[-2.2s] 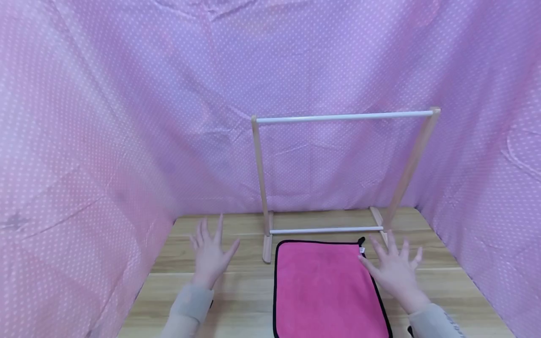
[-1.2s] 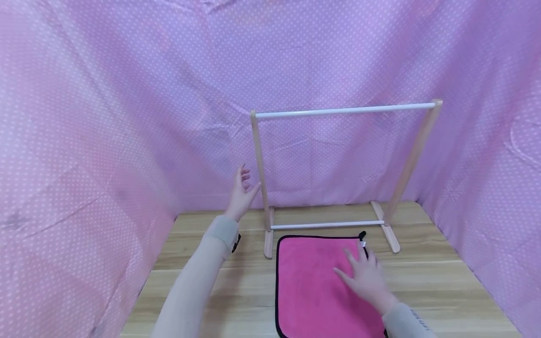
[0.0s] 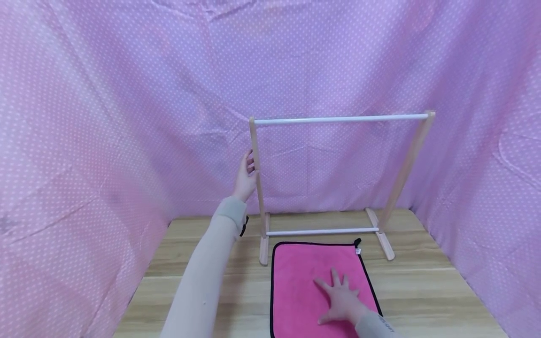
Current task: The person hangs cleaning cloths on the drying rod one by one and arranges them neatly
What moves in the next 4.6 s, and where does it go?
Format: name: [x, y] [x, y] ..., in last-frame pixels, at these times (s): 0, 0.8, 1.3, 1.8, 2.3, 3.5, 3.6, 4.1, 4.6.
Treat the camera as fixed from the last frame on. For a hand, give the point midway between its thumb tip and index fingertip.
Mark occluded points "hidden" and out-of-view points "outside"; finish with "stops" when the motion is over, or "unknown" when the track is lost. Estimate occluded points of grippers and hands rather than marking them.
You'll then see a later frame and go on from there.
pink cleaning cloth with black trim: [324, 291] [321, 290] [316, 288] [316, 287] [318, 271] [315, 260] [314, 258] [312, 231] [313, 199]
right hand: [315, 303] [316, 302] [318, 302] [318, 294] [318, 274] [314, 265] [314, 263] [314, 236] [312, 205]

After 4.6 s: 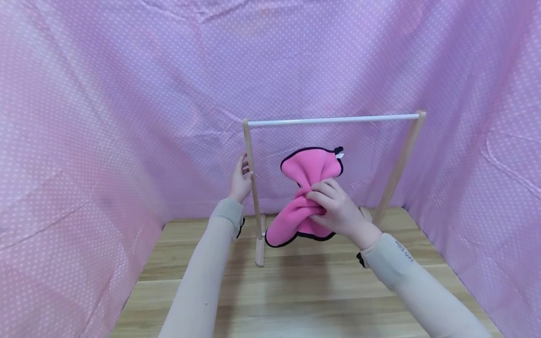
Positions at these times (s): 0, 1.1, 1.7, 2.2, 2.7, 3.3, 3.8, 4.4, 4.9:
pink cleaning cloth with black trim: [308, 199] [313, 145] [336, 130] [339, 136] [342, 139] [342, 140] [341, 140] [325, 129] [320, 127]
left hand: [247, 162] [246, 162] [247, 163] [247, 164] [248, 163] [300, 151] [305, 144] [283, 95] [276, 89]
right hand: [307, 205] [312, 147] [338, 128] [341, 127] [345, 125] [344, 125] [343, 125] [335, 124] [342, 118]

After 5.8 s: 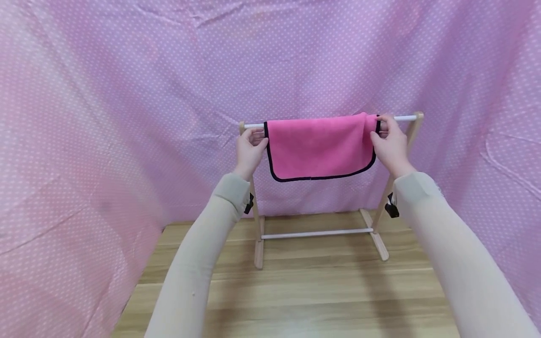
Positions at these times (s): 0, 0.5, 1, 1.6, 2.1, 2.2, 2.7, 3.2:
left hand: [264, 133] [261, 128] [262, 126] [268, 146] [268, 150] [269, 151] [269, 160] [271, 162]
right hand: [377, 124] [383, 112] [390, 119] [381, 141] [381, 144] [382, 145] [377, 150] [375, 159]

